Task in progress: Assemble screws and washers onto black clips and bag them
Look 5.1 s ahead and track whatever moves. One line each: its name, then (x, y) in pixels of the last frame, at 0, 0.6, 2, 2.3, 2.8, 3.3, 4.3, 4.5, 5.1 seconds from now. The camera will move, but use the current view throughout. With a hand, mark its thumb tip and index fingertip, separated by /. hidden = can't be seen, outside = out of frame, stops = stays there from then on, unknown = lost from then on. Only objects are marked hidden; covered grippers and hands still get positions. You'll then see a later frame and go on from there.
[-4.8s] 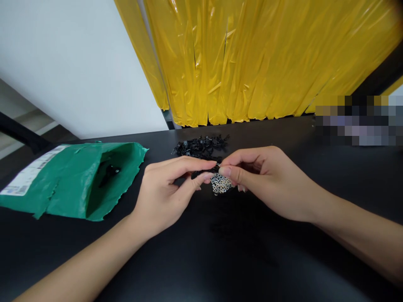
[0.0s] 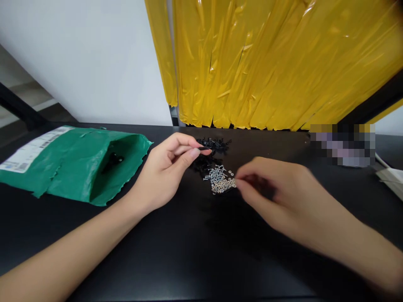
black plastic clip: (203, 149) (203, 156) (207, 165) (207, 169) (206, 170) (208, 170) (212, 159) (218, 160) (215, 164)
left hand: (202, 149)/(199, 149) (207, 156)/(206, 153) (215, 169)/(206, 164) (218, 172)/(206, 171) (216, 175)/(203, 173) (215, 173)/(205, 174) (214, 161)/(212, 167) (215, 165)/(215, 167) (218, 167)/(220, 166)
right hand: (246, 199)/(244, 199) (222, 180)/(222, 184) (212, 180)/(215, 176) (214, 179)/(217, 173) (216, 176)/(217, 173) (213, 174)/(217, 169) (217, 172)/(215, 161) (220, 170)/(216, 156) (222, 171)/(212, 169)

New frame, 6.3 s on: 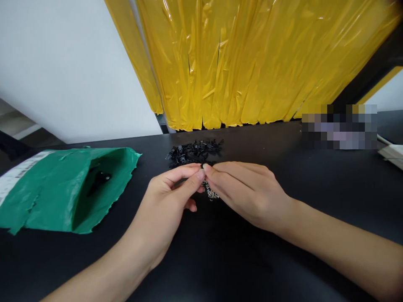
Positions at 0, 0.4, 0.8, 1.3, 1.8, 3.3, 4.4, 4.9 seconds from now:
black plastic clip: (203, 167) (207, 166) (205, 170) (207, 171) (199, 161) (201, 169) (206, 177) (210, 189)
left hand: (211, 170)/(211, 176) (215, 174)/(215, 172) (208, 174)/(207, 181) (212, 172)/(209, 183) (207, 162)/(202, 165) (212, 174)/(198, 174) (217, 188)/(206, 183) (226, 196)/(213, 189)
right hand: (212, 180)/(209, 181) (215, 176)/(207, 181) (213, 175)/(196, 157) (212, 175)/(205, 172) (207, 170)/(207, 177) (213, 169)/(213, 170) (212, 178)/(209, 181) (221, 180)/(214, 184)

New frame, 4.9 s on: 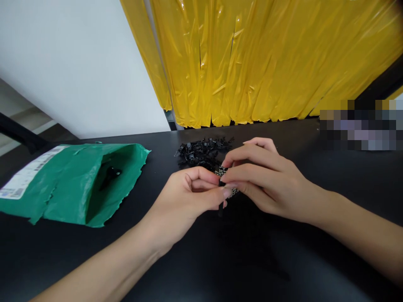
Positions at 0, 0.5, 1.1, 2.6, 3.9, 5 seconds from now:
black plastic clip: (222, 189) (225, 197) (224, 201) (225, 202) (213, 173) (217, 171)
left hand: (239, 196)/(224, 188) (238, 210)/(225, 198) (239, 214)/(227, 202) (235, 223)/(228, 205) (201, 178)/(208, 178) (214, 176)/(215, 178)
right hand: (234, 179)/(226, 184) (235, 192)/(230, 194) (239, 194)/(229, 201) (237, 196)/(229, 199) (218, 182)/(220, 178) (223, 176)/(220, 183)

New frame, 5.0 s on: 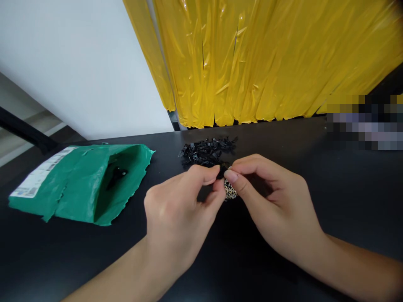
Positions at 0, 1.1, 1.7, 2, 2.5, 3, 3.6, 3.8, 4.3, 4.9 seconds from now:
left hand: (218, 176)/(220, 178) (216, 175)/(221, 173) (214, 176)/(220, 173) (216, 175)/(221, 172) (216, 175)/(223, 175) (214, 174)/(224, 170) (219, 173)/(225, 169) (217, 173)/(222, 170) (221, 177)/(227, 176) (218, 175)/(230, 176)
right hand: (228, 176)/(224, 182) (225, 174)/(225, 170) (226, 167)/(223, 179) (222, 175)/(224, 179) (229, 165)/(228, 184) (226, 172)/(225, 172) (224, 174)/(223, 173) (224, 173)/(223, 175) (232, 169)/(231, 182) (227, 176)/(221, 165)

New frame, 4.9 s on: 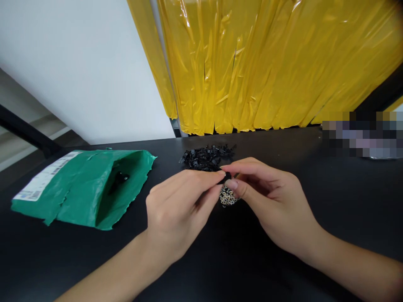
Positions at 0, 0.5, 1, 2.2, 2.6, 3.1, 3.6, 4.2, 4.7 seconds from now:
black plastic clip: (226, 177) (228, 181) hidden (224, 183) (225, 185) (227, 189) (226, 189) (225, 187) (226, 181)
right hand: (226, 182)/(220, 172) (227, 188)/(224, 177) (234, 180)/(234, 197) (234, 193)/(226, 189) (226, 182)/(224, 194) (226, 185)/(226, 192) (222, 187)/(225, 191) (229, 184)/(224, 187) (227, 178)/(223, 179)

